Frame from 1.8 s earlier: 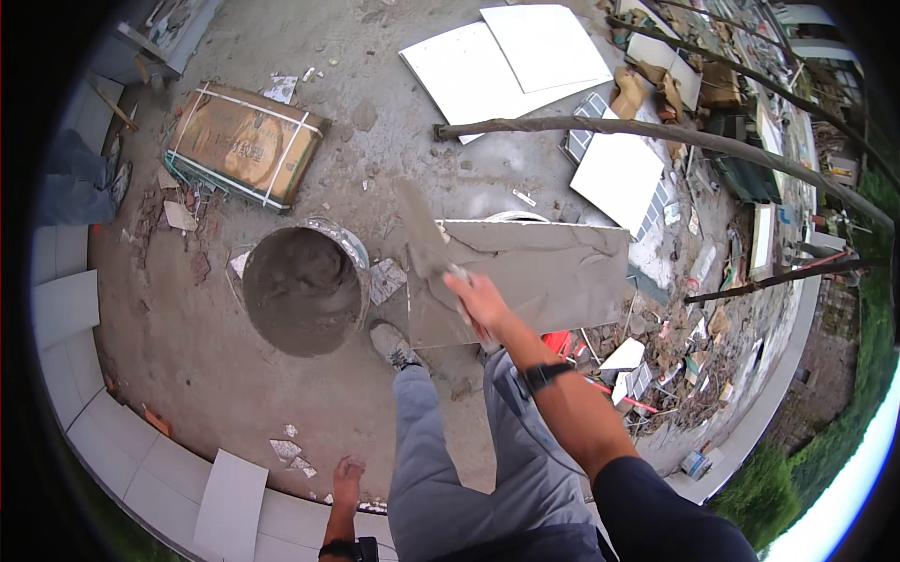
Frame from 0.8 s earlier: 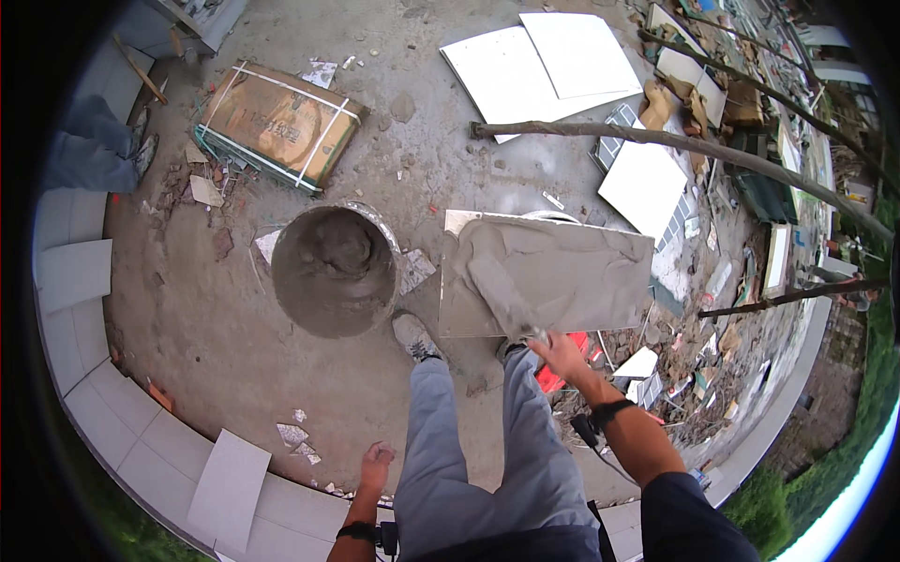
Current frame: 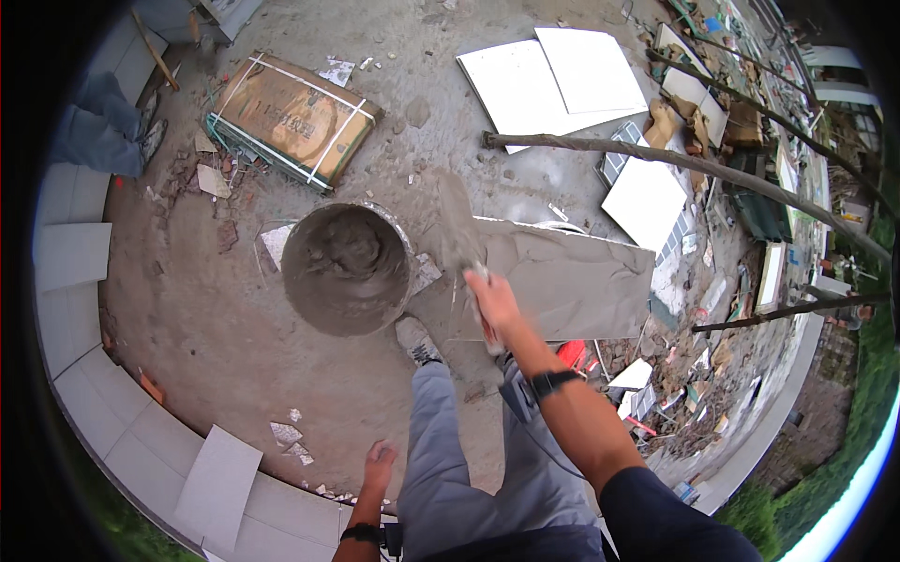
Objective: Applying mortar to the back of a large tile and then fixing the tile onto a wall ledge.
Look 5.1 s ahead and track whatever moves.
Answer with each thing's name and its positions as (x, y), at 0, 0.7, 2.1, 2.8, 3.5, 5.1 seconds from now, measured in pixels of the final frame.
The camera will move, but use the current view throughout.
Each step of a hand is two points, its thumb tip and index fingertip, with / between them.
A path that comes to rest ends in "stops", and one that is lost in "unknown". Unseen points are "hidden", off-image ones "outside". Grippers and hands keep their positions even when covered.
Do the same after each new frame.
mortar trowel: (467, 250) (505, 292) (498, 316) (516, 359) (582, 301) (602, 321)
left hand: (395, 446)/(395, 439) (395, 443)/(395, 434) (397, 441)/(396, 435) (391, 439)/(392, 433) (397, 425)/(396, 421) (500, 415)/(491, 408)
right hand: (473, 276)/(483, 293) (508, 329)/(525, 331) (523, 350)/(537, 339) (546, 390)/(559, 383) (579, 341)/(592, 345) (606, 351)/(597, 358)

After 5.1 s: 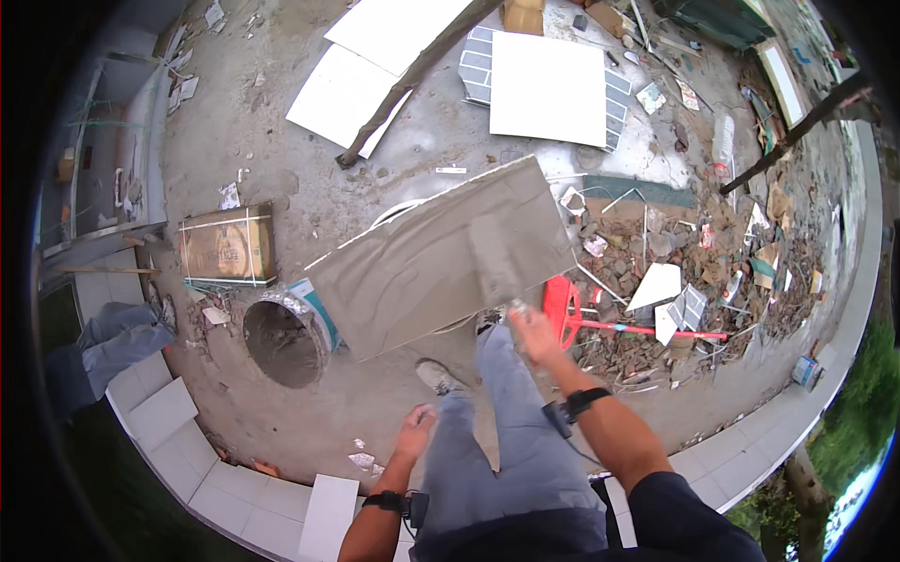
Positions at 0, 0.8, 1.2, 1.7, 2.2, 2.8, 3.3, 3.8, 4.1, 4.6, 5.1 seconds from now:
mortar trowel: (501, 277) (527, 296) (432, 347) (600, 298) (534, 286) (475, 317) (565, 316) (455, 355) (454, 342) (419, 360) (574, 284)
left hand: (432, 413)/(431, 406) (400, 473)/(400, 469) (412, 452)/(413, 443) (403, 465)/(402, 461) (464, 430)/(464, 422) (473, 424)/(472, 420) (436, 442)/(436, 435) (408, 466)/(408, 462) (434, 453)/(435, 446) (414, 466)/(414, 460) (426, 452)/(427, 446)
right hand: (513, 313)/(523, 319) (532, 325)/(534, 340) (452, 383)/(471, 374) (585, 338)/(595, 339) (541, 332)/(551, 325) (514, 351)/(517, 341) (564, 360)/(569, 357) (477, 392)/(485, 386) (471, 387)/(481, 380) (446, 399)/(461, 386) (577, 321)/(595, 317)

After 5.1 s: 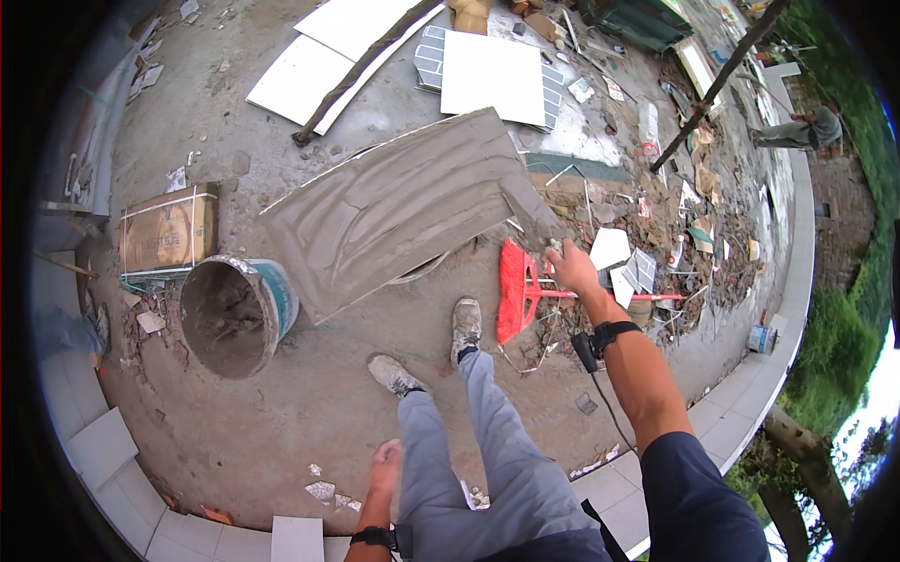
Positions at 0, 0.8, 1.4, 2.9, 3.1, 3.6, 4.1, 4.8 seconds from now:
mortar trowel: (537, 219) (439, 294) (255, 352) stops
large rectangular tile with mortared back: (397, 211) (397, 211) (397, 211) (421, 197) (407, 187) (388, 193) (395, 186) (409, 203)
left hand: (398, 451)/(398, 446) (401, 456)/(399, 451) (386, 411)/(385, 406) (284, 375)/(299, 360) (285, 344)/(284, 343) (287, 323)/(282, 327) (290, 316)/(286, 321) (299, 351)/(313, 321)
right hand: (546, 254)/(562, 253) (488, 342)/(487, 344) (311, 379)/(288, 366) (551, 89)/(541, 104) (543, 83)/(534, 94) (510, 117)/(513, 85) (533, 110)/(536, 85) (543, 87)/(543, 87)

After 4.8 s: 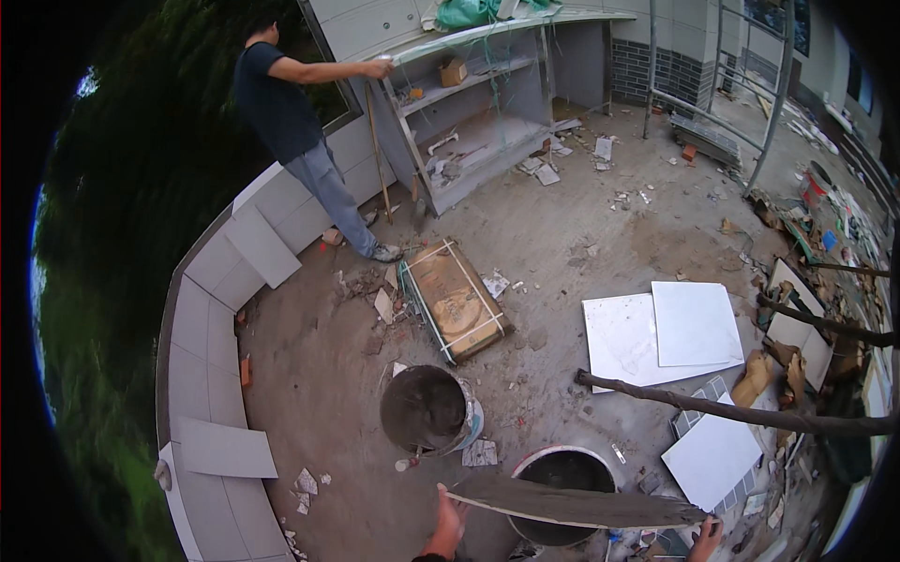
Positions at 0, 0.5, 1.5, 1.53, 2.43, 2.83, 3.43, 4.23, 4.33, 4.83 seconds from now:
large rectangular tile with mortared back: (577, 506) (580, 511) (255, 529) (250, 524) (186, 378) (171, 398) (159, 379) (181, 404) (184, 405) (189, 410)
left hand: (437, 486)/(461, 482) (465, 475)/(489, 474) (181, 507)/(189, 506) (179, 508)/(188, 505) (150, 335)/(156, 333) (147, 418)/(147, 411) (164, 444)/(173, 439) (185, 445)/(191, 444) (189, 449)/(194, 448) (196, 453)/(201, 454)
right hand: (709, 519)/(713, 514) (711, 528)/(717, 523) (425, 532)/(440, 518) (395, 511)/(410, 500) (193, 312)/(199, 315) (180, 295)/(185, 300) (140, 315)/(147, 316) (158, 355)/(166, 353) (161, 358)/(169, 355) (163, 363)/(170, 360)

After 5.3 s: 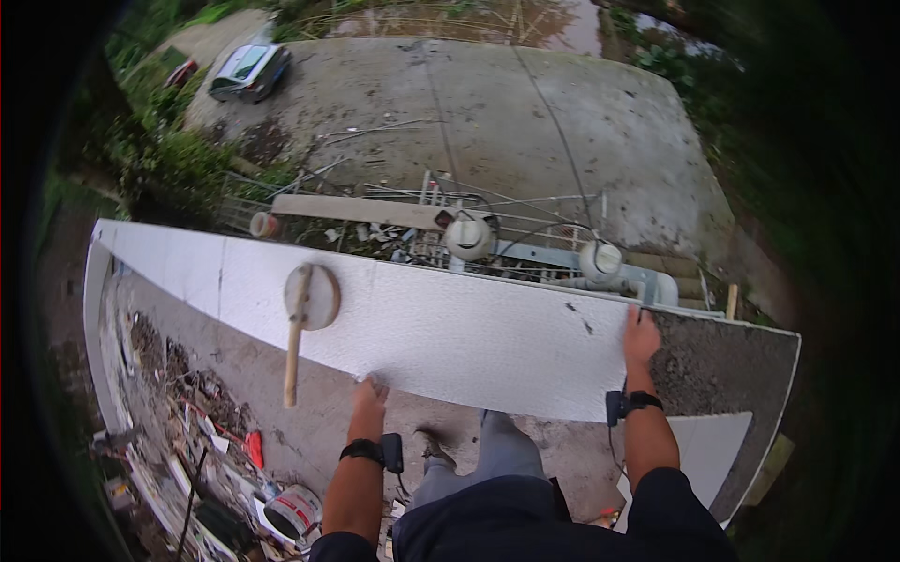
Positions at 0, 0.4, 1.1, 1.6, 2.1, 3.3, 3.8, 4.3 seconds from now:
round tile tamper with wooden handle: (305, 311) (305, 311) (305, 311) (307, 309) (323, 307) (508, 383) (492, 362) (486, 373)
left hand: (370, 374)/(371, 373) (379, 371)/(381, 380) (386, 371)/(388, 383) (310, 361)/(296, 356) (342, 359)/(336, 357) (423, 358)/(434, 336) stops
right hand: (635, 307)/(640, 319) (626, 325)/(639, 329) (620, 333)/(636, 338) (624, 374)/(631, 377) (515, 483)/(526, 482) (500, 445)/(506, 442) (490, 405)/(497, 407) (488, 415)/(494, 411)

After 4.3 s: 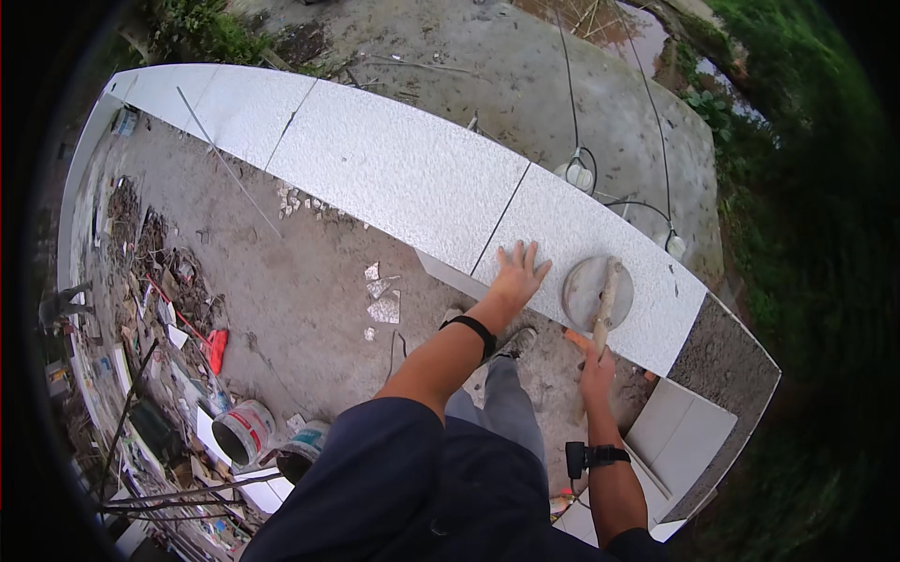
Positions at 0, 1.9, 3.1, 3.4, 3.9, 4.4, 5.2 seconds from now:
round tile tamper with wooden handle: (600, 303) (611, 296) (600, 295) (605, 282) (613, 291) (622, 292) (623, 280)
left hand: (528, 281)/(548, 257) (526, 278)/(548, 257) (522, 280)/(546, 258) (519, 279)/(545, 258) (506, 279)/(534, 258) (532, 321)/(580, 284) (532, 313)/(577, 285)
right hand: (593, 345)/(590, 344) (597, 340)/(593, 347) (597, 334)/(591, 341) (601, 317)/(598, 325) (604, 326)/(598, 337) (620, 345)/(615, 352) (628, 334)/(623, 342)

